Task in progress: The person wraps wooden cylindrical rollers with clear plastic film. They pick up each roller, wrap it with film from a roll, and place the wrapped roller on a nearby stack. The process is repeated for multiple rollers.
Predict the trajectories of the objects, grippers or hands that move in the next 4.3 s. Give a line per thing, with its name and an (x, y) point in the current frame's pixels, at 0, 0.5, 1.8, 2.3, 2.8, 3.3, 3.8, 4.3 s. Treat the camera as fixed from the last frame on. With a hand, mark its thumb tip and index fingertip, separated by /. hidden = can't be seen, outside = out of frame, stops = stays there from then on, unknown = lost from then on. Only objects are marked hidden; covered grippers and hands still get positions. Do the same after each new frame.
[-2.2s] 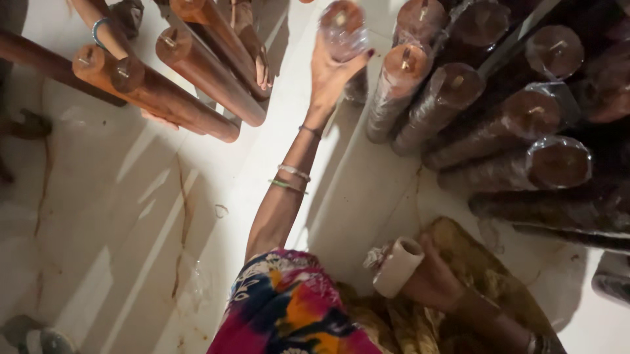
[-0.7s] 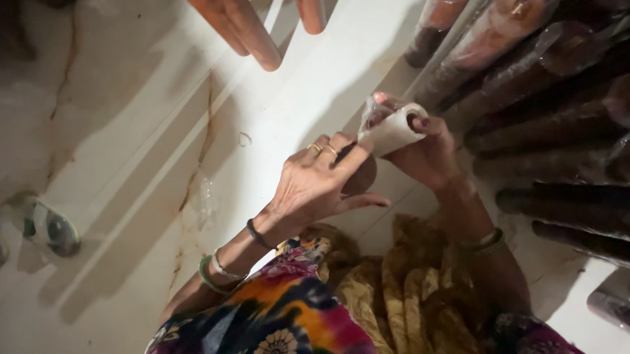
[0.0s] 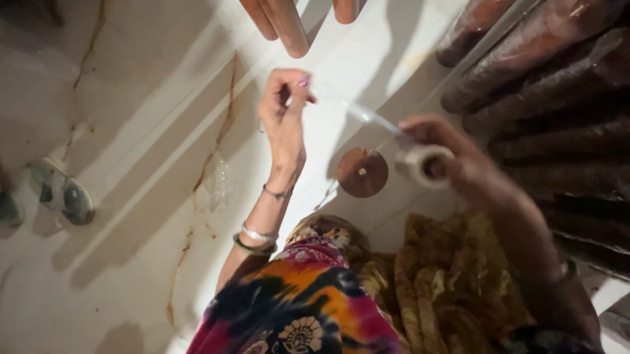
roll of clear plastic film: (427, 164) (392, 182) (367, 151) (341, 158) (333, 148) (314, 160) (301, 197) (325, 209)
brown wooden roller: (361, 172) (349, 160) (374, 102) (318, 110) (327, 110) (270, 97) (229, 111) (184, 136)
left hand: (314, 85)/(313, 86) (335, 185)/(322, 155) (387, 128)/(359, 69) (335, 118)/(299, 78) (348, 123)/(313, 71) (268, 87)/(263, 86) (153, 109)/(185, 85) (91, 145)/(145, 97)
right hand: (411, 163)/(398, 131) (393, 189)/(375, 144) (351, 146)/(376, 106) (325, 154)/(345, 111) (313, 146)/(328, 105) (296, 165)/(324, 135) (314, 171)/(306, 163) (367, 218)/(373, 205)

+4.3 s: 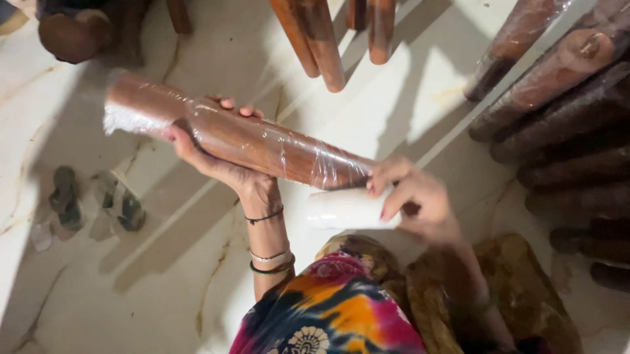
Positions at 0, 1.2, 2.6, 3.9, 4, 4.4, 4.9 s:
roll of clear plastic film: (352, 210) (354, 245) (457, 255) (401, 96) (393, 90) (395, 104) (396, 114)
brown wooden roller: (241, 136) (223, 170) (484, 67) stops
left hand: (173, 139)/(213, 107) (150, 157)/(224, 136) (455, 72)/(421, 24) (350, 128)/(344, 95) (365, 110)/(363, 89) (369, 89)/(369, 85) (373, 106)/(383, 94)
right hand: (391, 221)/(397, 208) (369, 264)/(350, 208) (442, 236)/(439, 229) (440, 71)/(403, 73) (431, 62)/(396, 65) (424, 86)/(391, 78) (424, 86)/(394, 91)

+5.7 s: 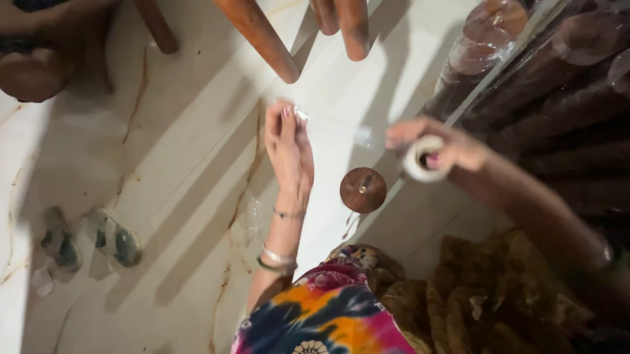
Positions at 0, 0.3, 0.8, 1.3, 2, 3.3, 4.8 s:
roll of clear plastic film: (426, 159) (396, 221) (408, 157) (369, 147) (345, 178) (325, 145) (373, 211)
dark-topped wooden roller: (362, 190) (362, 190) (358, 170) (343, 154) (304, 128) (287, 113) (266, 206)
left hand: (292, 114)/(291, 111) (328, 215)/(333, 212) (361, 170)/(355, 122) (351, 144)/(350, 124) (323, 110)/(276, 100) (318, 126)/(290, 105) (241, 193)/(266, 175)
right hand: (417, 167)/(388, 136) (400, 223)/(382, 176) (398, 169)/(374, 129) (380, 162)/(365, 119) (333, 173)/(339, 124) (316, 148)/(304, 119) (393, 186)/(388, 160)

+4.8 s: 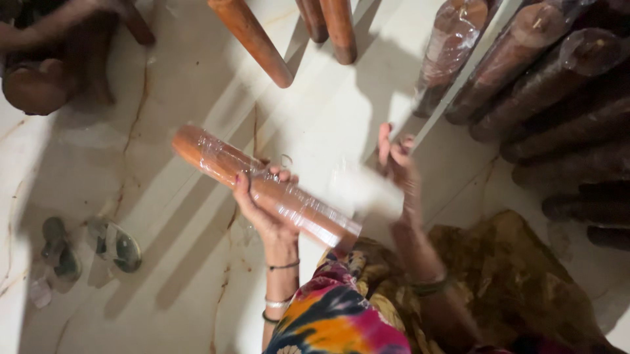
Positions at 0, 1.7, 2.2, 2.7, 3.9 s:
roll of clear plastic film: (367, 192) (490, 168) (446, 208) (406, 220) (350, 104)
dark-topped wooden roller: (266, 189) (411, 120) (467, 101) stops
orange-brown wooden roller: (339, 29) (339, 29) (339, 29) hidden (343, 170)
left hand: (242, 177)/(264, 164) (429, 142)/(396, 111) (452, 122)/(413, 76) unknown
right hand: (384, 165)/(379, 143) (465, 169)/(486, 151) (433, 204)/(436, 188) (407, 210)/(398, 203) (369, 80)/(336, 76)

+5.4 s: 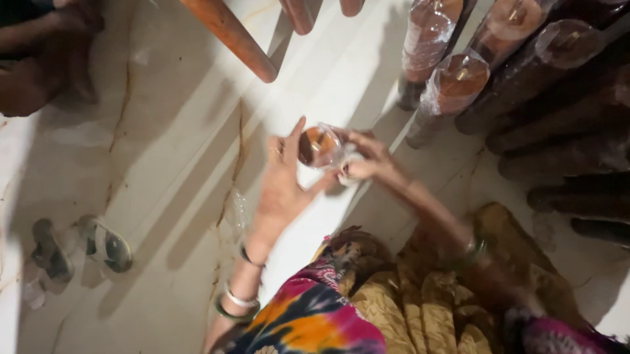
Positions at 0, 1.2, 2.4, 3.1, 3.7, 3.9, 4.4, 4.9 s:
roll of clear plastic film: (349, 169) (330, 132) (317, 183) (353, 201) (327, 210) (341, 204) (388, 183) (321, 198)
orange-brown wooden roller: (320, 148) (279, 116) (277, 145) (218, 174) (179, 173) (199, 172) (169, 202) (137, 236)
left hand: (340, 167)/(306, 115) (305, 121)/(280, 96) (209, 144)/(231, 136) (159, 167)/(190, 142) (87, 213)/(101, 159) (86, 206)/(112, 149) (84, 247)/(119, 177) (53, 323)/(49, 233)
right hand: (338, 173)/(332, 133) (325, 139)/(315, 108) (310, 202)/(329, 160) (368, 216)/(361, 176) (352, 208)/(353, 174) (342, 182)/(334, 174) (433, 173)/(388, 134) (343, 209)/(337, 170)

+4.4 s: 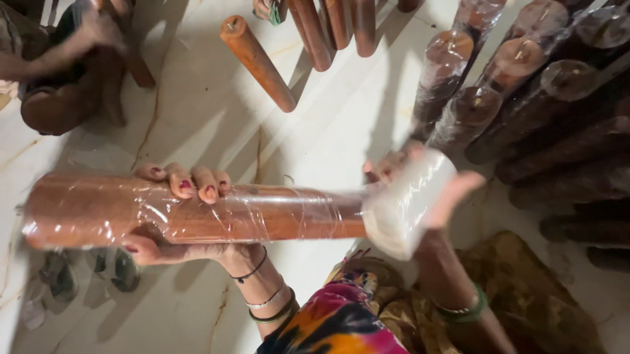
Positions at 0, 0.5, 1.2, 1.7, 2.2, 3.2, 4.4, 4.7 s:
roll of clear plastic film: (408, 202) (341, 218) (379, 236) (442, 266) (508, 298) (436, 271) (390, 140) (373, 143)
orange-brown wooden roller: (202, 212) (170, 243) (219, 216) (241, 266) (421, 201) (521, 150) stops
reddish-brown wooden roller: (309, 33) (309, 33) (309, 33) (309, 33) (309, 33) (309, 33) (340, 194) (346, 216)
left hand: (123, 250)/(161, 186) (87, 323)/(94, 234) (124, 216)/(182, 174) (178, 260)/(200, 211) (449, 230)/(439, 180) (337, 17)/(282, 2) (366, 211)/(346, 179) (359, 241)/(345, 187)
right hand: (453, 192)/(409, 156) (362, 229)/(355, 192) (406, 275)/(378, 218) outside/(404, 324) (566, 351)/(533, 290) (444, 249)/(438, 234) (413, 130)/(390, 115) (405, 121)/(373, 120)

